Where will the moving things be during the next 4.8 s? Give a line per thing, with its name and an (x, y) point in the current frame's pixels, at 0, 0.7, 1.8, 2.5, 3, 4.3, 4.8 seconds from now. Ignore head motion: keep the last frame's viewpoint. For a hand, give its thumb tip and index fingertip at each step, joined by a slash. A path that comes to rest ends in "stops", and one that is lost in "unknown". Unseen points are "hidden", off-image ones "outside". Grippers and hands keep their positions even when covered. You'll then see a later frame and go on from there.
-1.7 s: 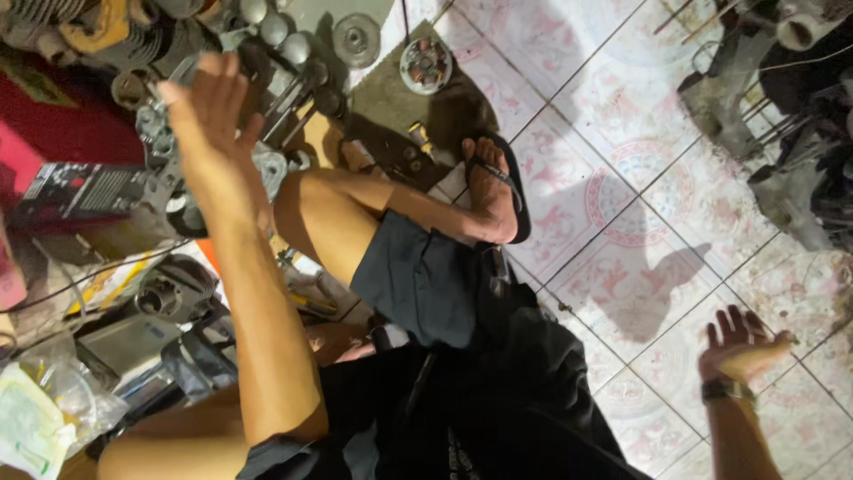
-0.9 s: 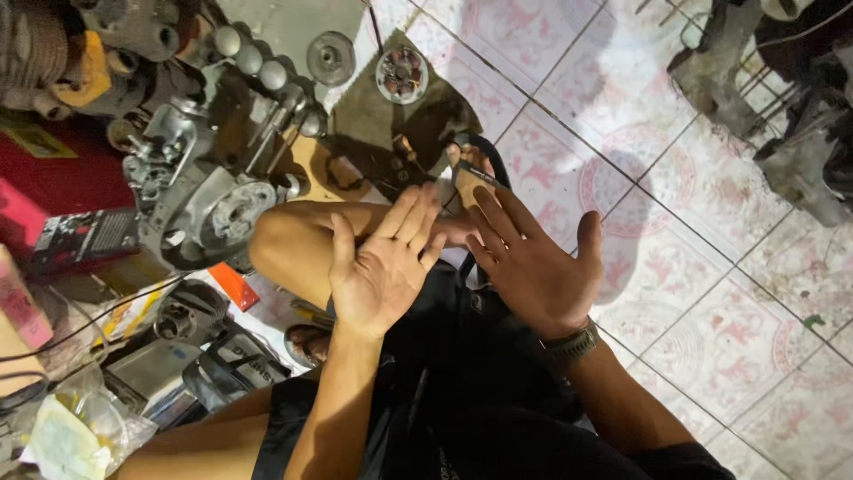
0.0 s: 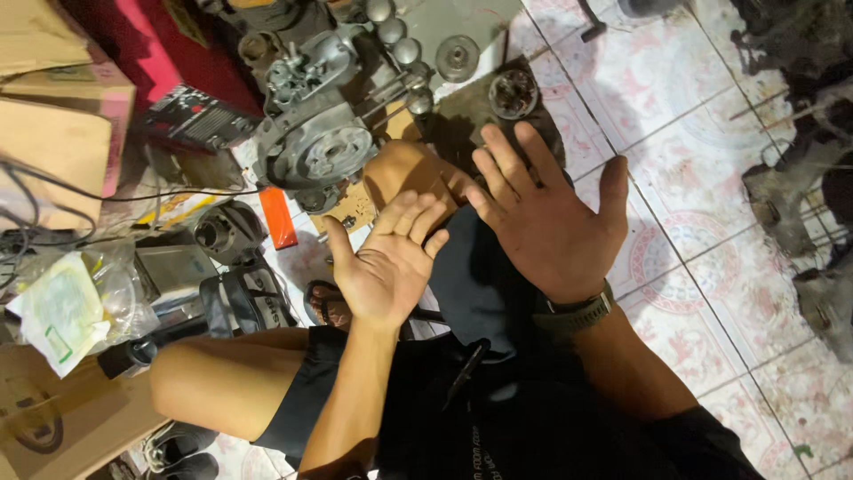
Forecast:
yellow and black screwdriver: hidden (375, 229) (375, 229) (375, 229) (375, 229) (375, 222) (325, 224)
left hand: (328, 219)/(415, 198) (376, 286)/(421, 263) (265, 215)/(295, 201) (284, 197)/(314, 188) (263, 187)/(292, 182) (392, 251)/(371, 251) (325, 227)/(320, 231)
right hand: (616, 162)/(517, 127) (515, 153)/(422, 132) (482, 174)/(483, 173) (494, 167)/(507, 157) (449, 118)/(460, 108) (478, 169)/(499, 148) (373, 206)/(360, 198)

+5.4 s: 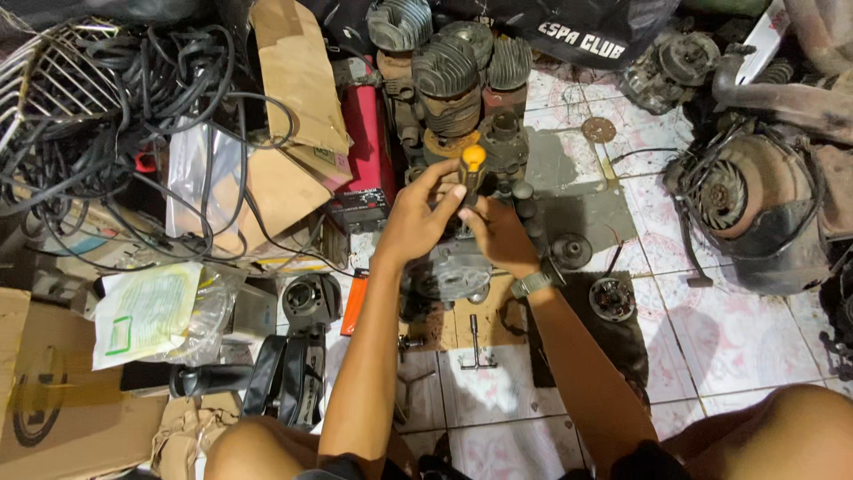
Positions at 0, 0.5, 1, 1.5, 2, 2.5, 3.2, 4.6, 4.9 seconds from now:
yellow and black screwdriver: (471, 184) (450, 159) (446, 162) (445, 160) (448, 158) (434, 181) (448, 184) stops
left hand: (458, 192)/(460, 162) (452, 181)/(454, 165) (446, 184)/(447, 167) (472, 146)/(465, 134) (465, 134)/(450, 151) (435, 204)/(435, 187) (448, 209)/(443, 202) (441, 213)/(442, 203) (442, 213)/(441, 204)
right hand: (467, 213)/(456, 201) (446, 192)/(438, 198) (444, 194)/(438, 200) (447, 206)/(441, 202) (458, 224)/(444, 217) (437, 215)/(436, 204) (444, 218)/(444, 215) stops

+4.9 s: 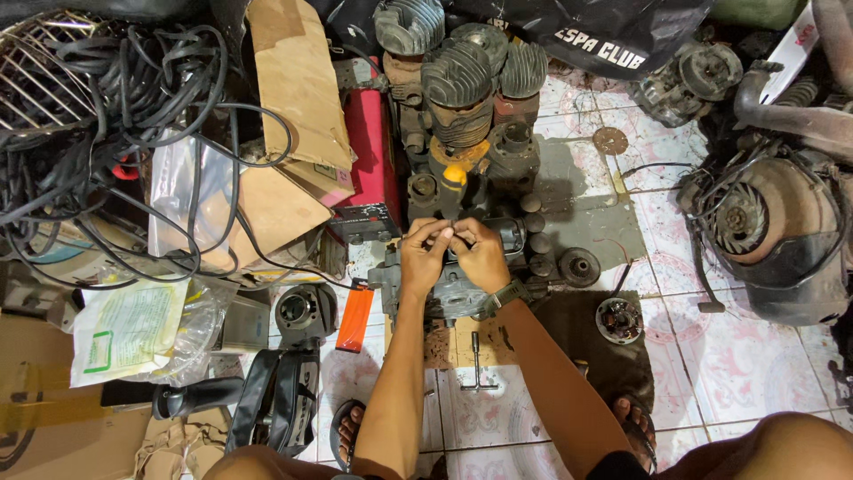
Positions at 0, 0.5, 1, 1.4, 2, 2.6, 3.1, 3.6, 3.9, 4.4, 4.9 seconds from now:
yellow and black screwdriver: (452, 200) (448, 202) (444, 198) (460, 196) (458, 194) (460, 195) (456, 191) (470, 186) (460, 187) (468, 180) (457, 181)
left hand: (451, 232)/(450, 222) (450, 232)/(450, 221) (450, 232)/(452, 220) (451, 232)/(452, 219) (451, 233)/(450, 221) (453, 232)/(450, 221) (438, 246)/(444, 237) (452, 247)/(448, 241) (449, 249)/(448, 239) stops

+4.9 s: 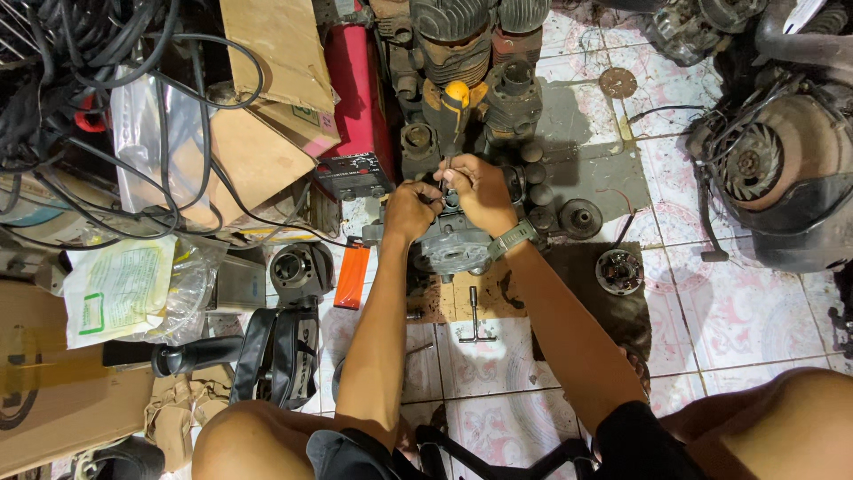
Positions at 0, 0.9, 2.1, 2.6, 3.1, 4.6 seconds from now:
yellow and black screwdriver: (452, 125) (521, 235) (510, 353) (541, 358) (520, 336) (515, 343)
small metal screw: hidden (429, 209) (496, 301) (555, 317) hidden hidden
left hand: (440, 205)/(439, 196) (428, 207)/(427, 201) (499, 308)/(501, 298) (555, 320)/(554, 314) (533, 379)/(533, 359) (514, 374)/(523, 361)
right hand: (448, 173)/(443, 167) (510, 250)/(519, 251) (501, 330)/(498, 319) (558, 314)/(556, 309) (561, 336)/(560, 337) (545, 302)/(558, 310)

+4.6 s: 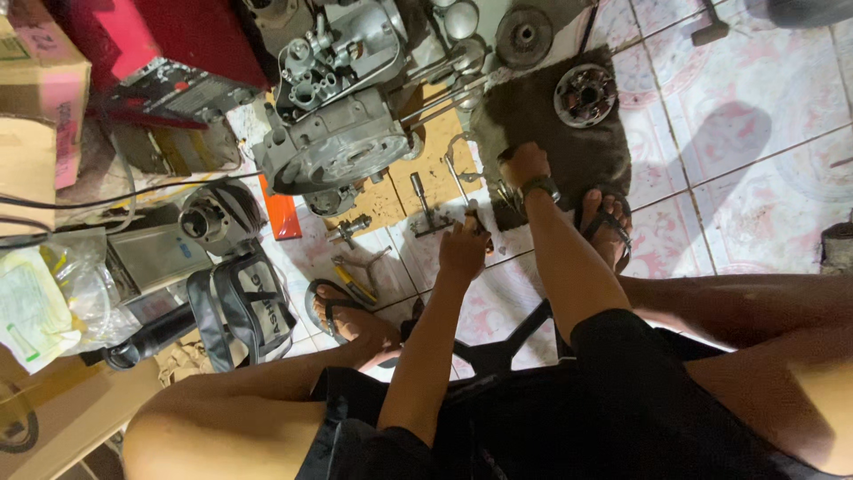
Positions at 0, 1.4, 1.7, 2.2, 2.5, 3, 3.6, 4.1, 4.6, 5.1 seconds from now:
yellow and black screwdriver: (475, 220) (472, 232) (472, 232) (472, 232) (472, 232) (465, 210) (457, 206) (448, 211) (452, 243) hidden
left hand: (479, 254)/(486, 237) (473, 167)/(472, 135) (455, 162)/(454, 128) (428, 141)/(427, 118) (423, 177)/(434, 169) (445, 227)/(440, 219) (395, 193)/(433, 188) (383, 201)/(414, 189) (401, 198)/(431, 184) (462, 192)/(490, 186)
right hand: (498, 163)/(516, 167) (514, 180)/(521, 174) (502, 193)/(507, 191) (501, 196)/(510, 191) (504, 197)/(510, 199) (466, 222)/(464, 214) (432, 216)/(430, 194) (433, 227)/(432, 214) (426, 271)/(425, 251) (479, 268)/(480, 245)

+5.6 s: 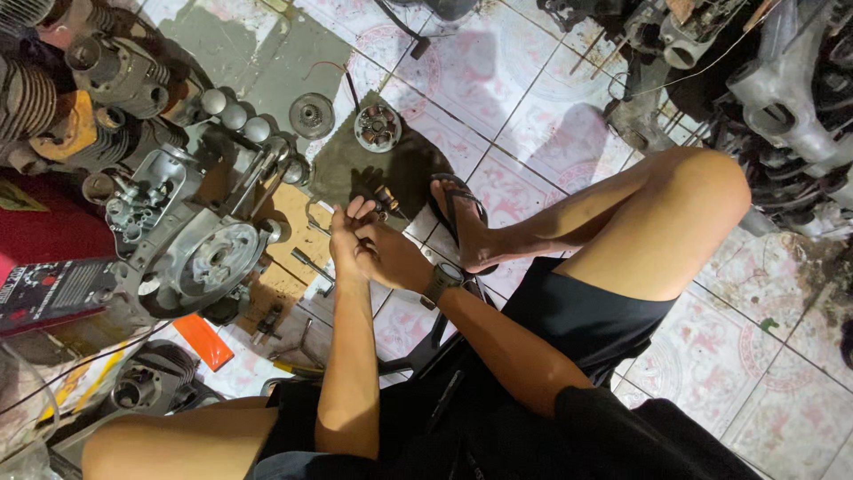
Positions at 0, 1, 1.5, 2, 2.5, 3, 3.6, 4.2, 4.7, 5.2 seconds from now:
left hand: (337, 207)/(362, 198) (266, 191)/(307, 173) (181, 215)/(226, 170) (685, 246)/(686, 225) (508, 186)/(575, 192) (484, 175)/(561, 156) (481, 170)/(541, 126) (167, 376)/(214, 311) (219, 337)/(242, 308) (267, 312)/(280, 291)
right hand: (362, 252)/(356, 236) (269, 289)/(263, 246) (480, 415)/(458, 437) (742, 328)/(711, 276) (744, 298)/(654, 245) (605, 282)/(611, 280) (548, 281)/(619, 203) (232, 444)/(182, 421) (371, 277)/(374, 266) (374, 261)/(384, 249)

